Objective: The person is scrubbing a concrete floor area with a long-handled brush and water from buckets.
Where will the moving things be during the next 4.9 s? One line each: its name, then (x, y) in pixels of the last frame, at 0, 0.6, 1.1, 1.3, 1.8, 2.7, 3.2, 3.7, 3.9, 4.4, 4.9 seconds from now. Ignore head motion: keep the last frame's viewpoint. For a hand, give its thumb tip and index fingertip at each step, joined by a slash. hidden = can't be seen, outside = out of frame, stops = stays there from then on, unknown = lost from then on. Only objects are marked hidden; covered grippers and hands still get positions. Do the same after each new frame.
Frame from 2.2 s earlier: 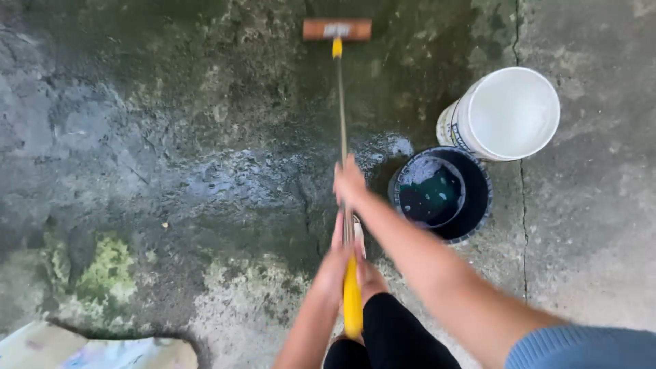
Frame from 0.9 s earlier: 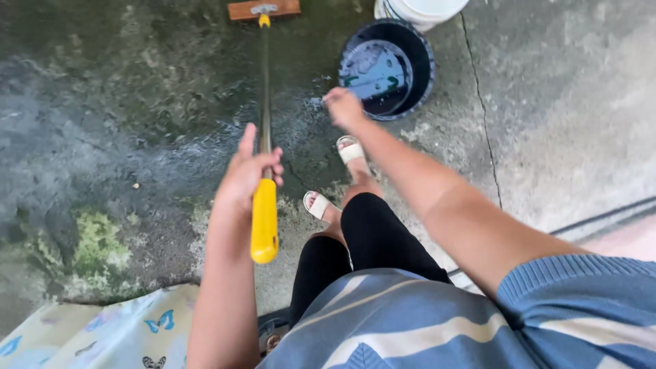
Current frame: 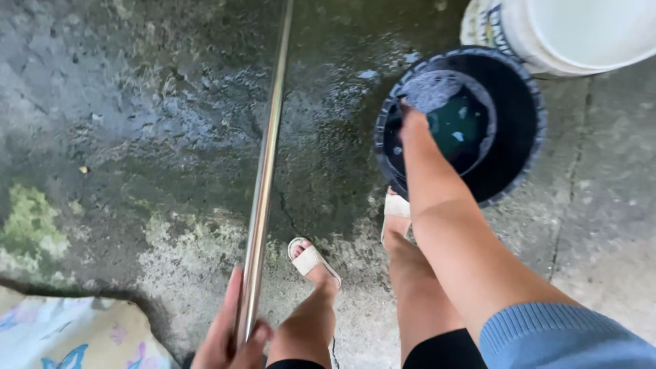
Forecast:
long-handled scrub brush with yellow grip: (271, 138) (242, 211) outside outside outside outside (112, 313) outside outside (17, 207) outside
green plastic water dipper: (451, 123) (448, 166) (433, 247) (414, 285) (436, 290) (289, 244) (367, 117) (280, 31) (277, 41) (283, 38) (487, 53)
left hand: (261, 327)/(233, 274) (249, 304)/(220, 245) outside outside outside outside (132, 329)/(133, 342) outside outside (30, 234)/(29, 244) outside
right hand: (407, 100)/(410, 116) (458, 211)/(451, 233) (434, 346)/(428, 364) outside (425, 368)/outside (270, 351)/(273, 367) (333, 236)/(334, 250) (238, 138)/(240, 153) (222, 146)/(225, 165) (176, 188)/(211, 187) (326, 147)/(341, 168)

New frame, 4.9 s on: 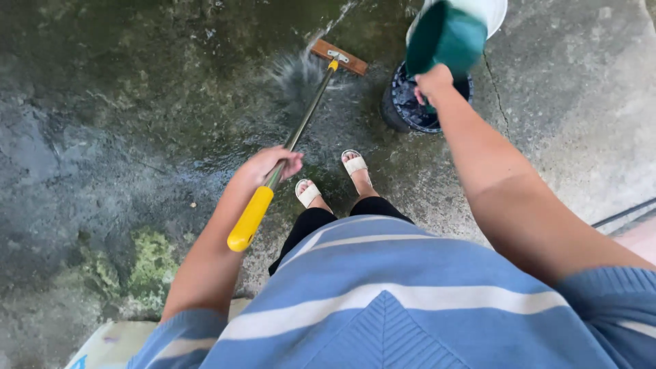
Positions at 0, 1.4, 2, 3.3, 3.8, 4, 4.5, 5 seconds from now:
long-handled scrub brush with yellow grip: (297, 133) (361, 95) (375, 21) (306, 113) (294, 106) (288, 137) (274, 143) (251, 175)
green plastic water dipper: (445, 43) (435, 96) stops
left hand: (295, 150)/(300, 156) (372, 161)/(355, 132) (388, 55)/(371, 42) (298, 188)/(298, 185) (308, 184)/(308, 183) (292, 221)/(294, 212) (276, 229)/(278, 218) (236, 258)/(231, 230)
right hand: (415, 77)/(419, 85) (352, 103)/(354, 107) (361, 13)/(364, 26) (296, 127)/(301, 127) (292, 118)/(296, 115) (289, 147)/(297, 139) (276, 152)/(283, 147) (252, 171)/(256, 167)

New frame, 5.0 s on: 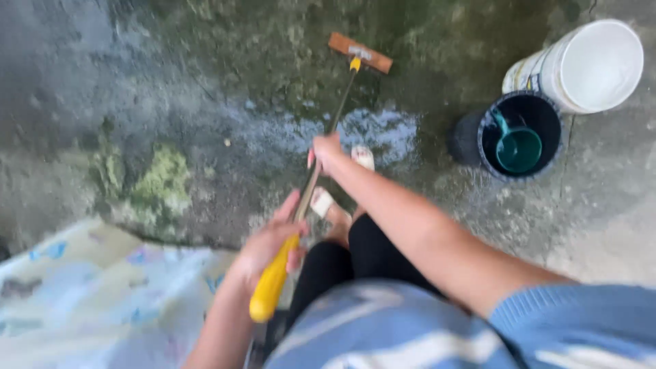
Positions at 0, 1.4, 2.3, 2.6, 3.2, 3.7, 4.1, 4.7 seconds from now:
long-handled scrub brush with yellow grip: (328, 141) (445, 260) (365, 161) (331, 161) (318, 159) (323, 155) (265, 108) (476, 98)
left hand: (304, 228)/(299, 193) (470, 264)/(437, 255) (398, 162)/(389, 167) (382, 165)/(358, 171) (362, 152)/(330, 165) (380, 157)/(339, 167) (325, 125)/(292, 126) (495, 116)/(448, 111)
right hand: (317, 136)/(322, 133) outside/(530, 351) (509, 231)/(499, 208) (452, 227)/(437, 203) (441, 205)/(424, 182) (454, 211)/(441, 185) (365, 167)/(358, 143) (538, 189)/(524, 176)

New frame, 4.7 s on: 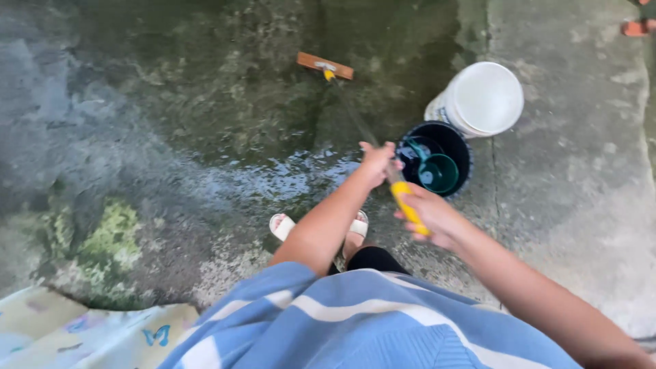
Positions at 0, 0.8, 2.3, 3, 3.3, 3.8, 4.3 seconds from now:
long-handled scrub brush with yellow grip: (364, 131) (323, 120) outside outside outside outside outside
left hand: (393, 146)/(361, 146) (315, 160)/(329, 169) outside outside outside outside outside
right hand: (402, 197)/(397, 189) (317, 146)/(327, 139) outside outside outside outside outside

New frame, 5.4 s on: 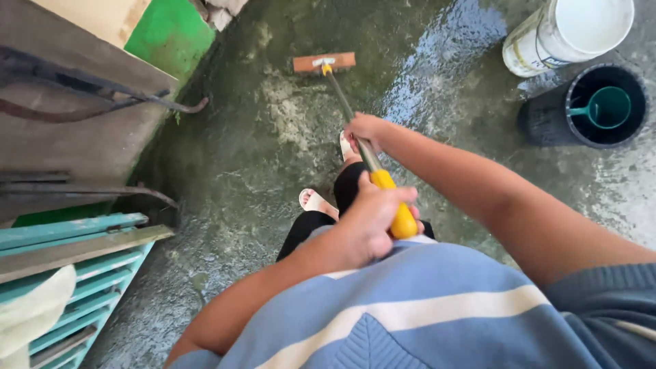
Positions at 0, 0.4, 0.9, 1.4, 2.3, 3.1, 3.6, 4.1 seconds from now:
long-handled scrub brush with yellow grip: (354, 128) (345, 143) (350, 189) (335, 112) (320, 62) outside outside outside
left hand: (408, 192)/(372, 164) (392, 228)/(367, 193) (385, 285)/(353, 241) (363, 208)/(336, 169) (336, 148)/(314, 115) (356, 12)/outside (319, 45)/(302, 22) outside
right hand: (342, 131)/(347, 133) (337, 151)/(339, 135) (345, 203)/(353, 187) (332, 142)/(345, 123) (313, 92)/(327, 74) outside (306, 20)/(318, 6) outside

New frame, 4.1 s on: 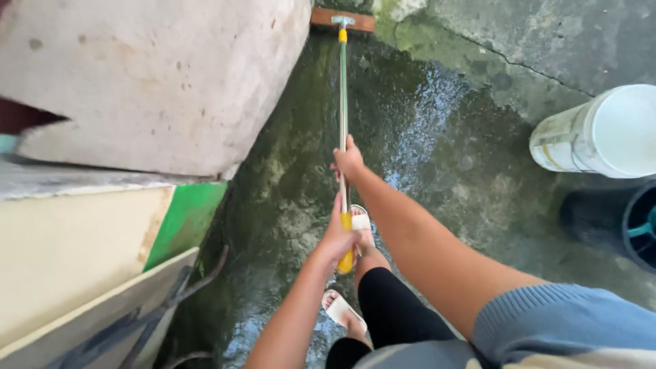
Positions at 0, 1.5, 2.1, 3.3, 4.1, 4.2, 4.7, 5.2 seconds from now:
long-handled scrub brush with yellow grip: (343, 133) (369, 100) (368, 120) (377, 280) (500, 282) (515, 261) (621, 259) outside
left hand: (359, 236)/(335, 194) (388, 197)/(366, 156) (403, 224)/(372, 182) outside outside/(535, 368) outside/(542, 330) (587, 287)/(564, 278) outside
right hand: (334, 153)/(345, 136) (360, 117)/(366, 106) (361, 138)/(373, 122) (367, 278)/(372, 263) (482, 283)/(482, 262) (491, 254)/(484, 240) outside/(645, 333) outside

